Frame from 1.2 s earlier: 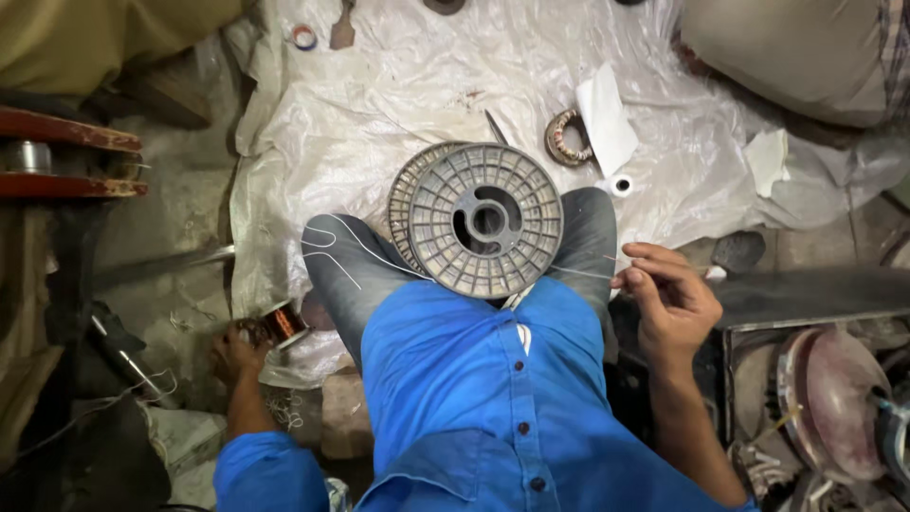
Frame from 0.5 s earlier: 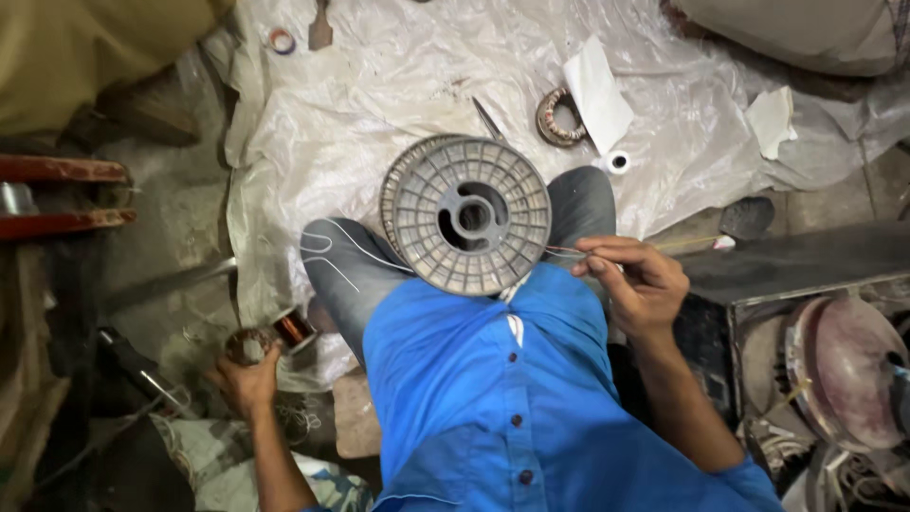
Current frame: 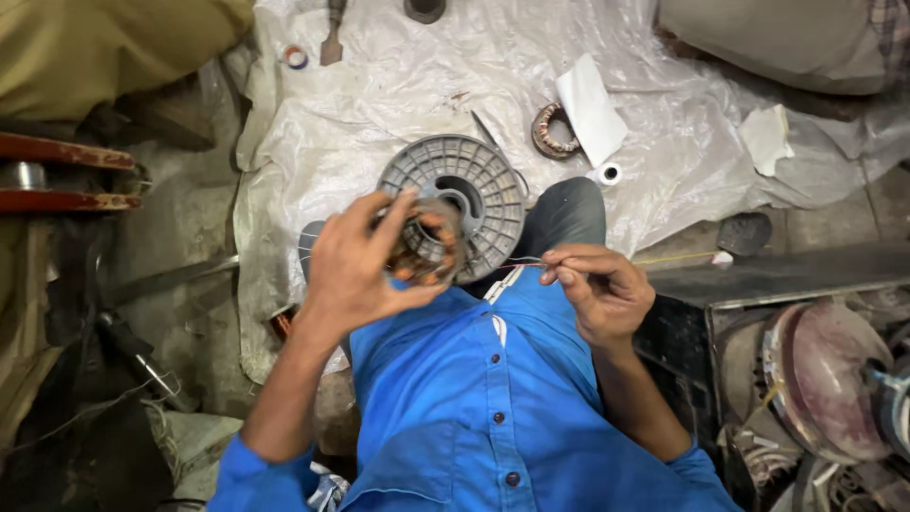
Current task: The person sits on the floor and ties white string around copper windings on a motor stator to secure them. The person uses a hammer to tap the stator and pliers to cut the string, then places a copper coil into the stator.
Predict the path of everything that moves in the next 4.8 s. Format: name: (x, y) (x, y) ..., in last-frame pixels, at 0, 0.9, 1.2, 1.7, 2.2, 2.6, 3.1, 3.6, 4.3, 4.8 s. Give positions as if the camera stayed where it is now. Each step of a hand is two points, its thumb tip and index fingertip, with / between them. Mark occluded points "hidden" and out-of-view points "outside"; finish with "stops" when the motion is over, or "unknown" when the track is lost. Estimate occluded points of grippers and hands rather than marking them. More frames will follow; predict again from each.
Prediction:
motor stator with copper windings: (422, 243) (445, 219) (445, 219) (444, 221) (433, 224) (439, 239) (455, 239) (439, 234) stops
white string: (307, 249) (353, 246) (352, 253) (324, 255) (319, 262) (322, 258) (323, 257) (305, 266) (316, 263) (316, 260)
left hand: (432, 284)/(404, 195) (464, 313)/(460, 300) (453, 290)/(452, 291) (456, 291)/(442, 261) (408, 226)/(426, 206) (382, 211)/(432, 216) (445, 214)/(450, 213) (456, 273)/(441, 236) stops
right hand: (565, 270)/(570, 261) (512, 289)/(519, 282) (498, 290)/(509, 281) (512, 269)/(524, 263) (538, 282)/(548, 275) (531, 284)/(540, 279) (528, 285)/(536, 277) (527, 249)/(538, 244) (483, 225)/(493, 221) (478, 218)/(484, 213)

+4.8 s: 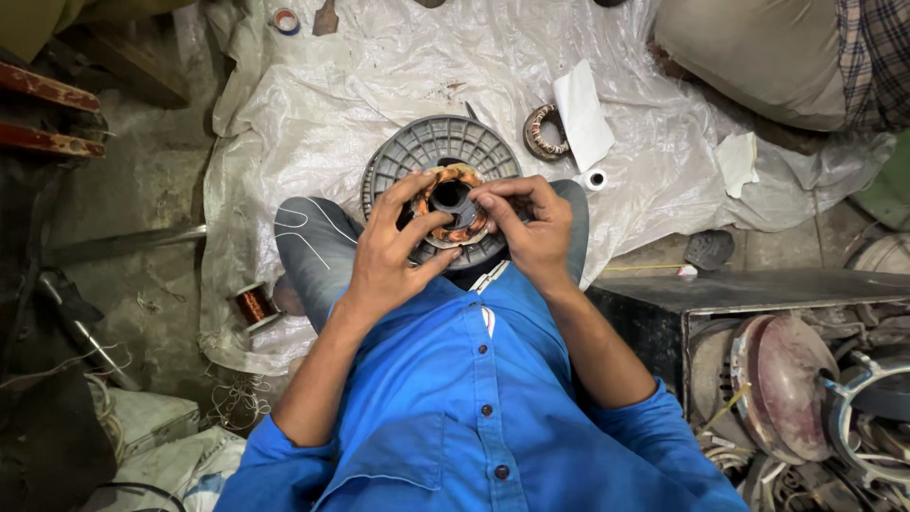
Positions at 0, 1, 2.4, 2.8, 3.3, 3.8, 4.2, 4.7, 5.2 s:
white string: (316, 228) (332, 228) (450, 259) (475, 236) (482, 240) (464, 241) (459, 241) (470, 240) (476, 227)
left hand: (452, 255)/(444, 219) (461, 263)/(456, 254) (464, 343)/(481, 347) (379, 286)/(409, 305) (411, 316)/(419, 313) (392, 272)/(404, 281) (387, 269)/(398, 274) (384, 269)/(391, 271) (360, 260)/(367, 263)
right hand: (486, 198)/(493, 194) (466, 227)/(468, 211) (466, 278)/(452, 269) (578, 251)/(565, 249) (644, 235)/(650, 233) (545, 239)/(555, 212) (505, 258)/(512, 244) (574, 223)/(595, 195) (632, 218)/(639, 219)

